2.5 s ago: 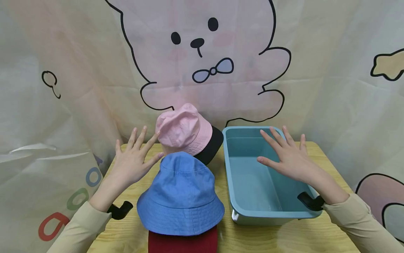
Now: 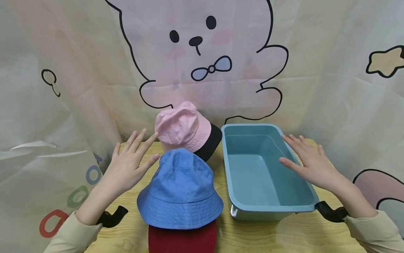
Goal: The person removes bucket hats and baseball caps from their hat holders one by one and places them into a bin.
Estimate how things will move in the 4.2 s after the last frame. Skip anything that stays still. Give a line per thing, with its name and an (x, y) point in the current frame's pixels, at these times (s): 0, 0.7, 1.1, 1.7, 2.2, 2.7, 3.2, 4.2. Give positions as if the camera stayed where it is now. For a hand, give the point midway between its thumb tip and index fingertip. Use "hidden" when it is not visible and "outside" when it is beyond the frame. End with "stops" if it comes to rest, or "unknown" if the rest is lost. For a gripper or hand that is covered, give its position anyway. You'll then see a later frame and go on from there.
left hand: (160, 145) (162, 147) (161, 147) (164, 148) (170, 151) (175, 154) (179, 158) (185, 158)
right hand: (286, 149) (291, 155) (292, 157) (298, 157) (300, 160) (302, 164) (305, 166) (308, 171)

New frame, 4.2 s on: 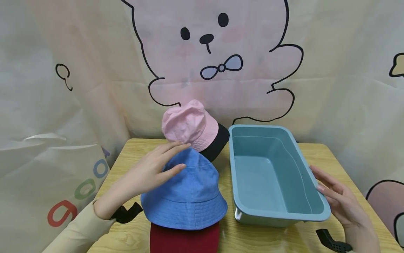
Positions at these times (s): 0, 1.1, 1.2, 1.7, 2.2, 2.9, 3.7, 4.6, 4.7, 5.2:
blue bucket hat: (184, 191) (184, 191) (184, 191) (185, 195) (185, 198) (186, 195) (189, 192) (209, 184) (214, 182) (225, 175)
left hand: (190, 157) (191, 158) (190, 158) (188, 157) (187, 160) (186, 155) (190, 147) (210, 136) (218, 132) (233, 121)

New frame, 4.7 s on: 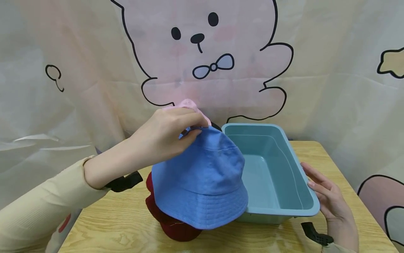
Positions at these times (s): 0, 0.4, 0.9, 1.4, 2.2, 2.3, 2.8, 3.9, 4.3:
blue bucket hat: (200, 179) (211, 172) (233, 168) (251, 159) (265, 162) (267, 165) (268, 167) (263, 168) (264, 167)
left hand: (204, 130) (219, 119) (244, 114) (262, 109) (280, 120) (283, 123) (289, 129) (286, 134) (285, 134)

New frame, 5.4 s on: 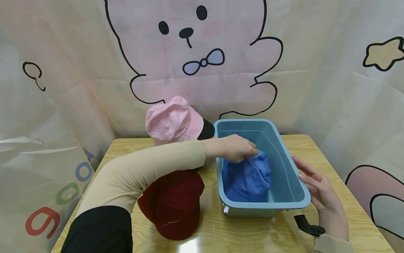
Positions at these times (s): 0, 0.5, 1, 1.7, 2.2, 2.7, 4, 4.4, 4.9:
left hand: (248, 155) (245, 159) (244, 161) (254, 164) (261, 174) (262, 189) (222, 193) (210, 184) (194, 178)

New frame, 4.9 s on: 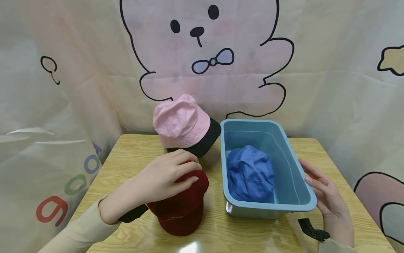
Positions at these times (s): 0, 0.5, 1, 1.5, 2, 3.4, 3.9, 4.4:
dark red baseball cap: (181, 200) (181, 200) (181, 200) (181, 200) (181, 200) (179, 190) (179, 196) (185, 191)
left hand: (201, 175) (187, 173) (178, 175) (170, 180) (166, 189) (166, 194) (169, 193) (175, 182)

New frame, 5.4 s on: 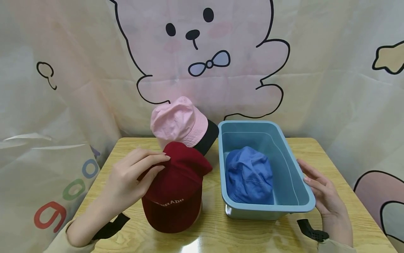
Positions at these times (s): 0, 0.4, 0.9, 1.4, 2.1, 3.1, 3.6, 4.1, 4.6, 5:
dark red baseball cap: (175, 186) (176, 183) (179, 187) (187, 191) (196, 188) (231, 182) (255, 176) (266, 172) (275, 159) (270, 156)
left hand: (169, 165) (172, 165) (176, 169) (187, 171) (201, 160) (247, 152) (276, 144) (291, 137) (297, 124) (293, 123)

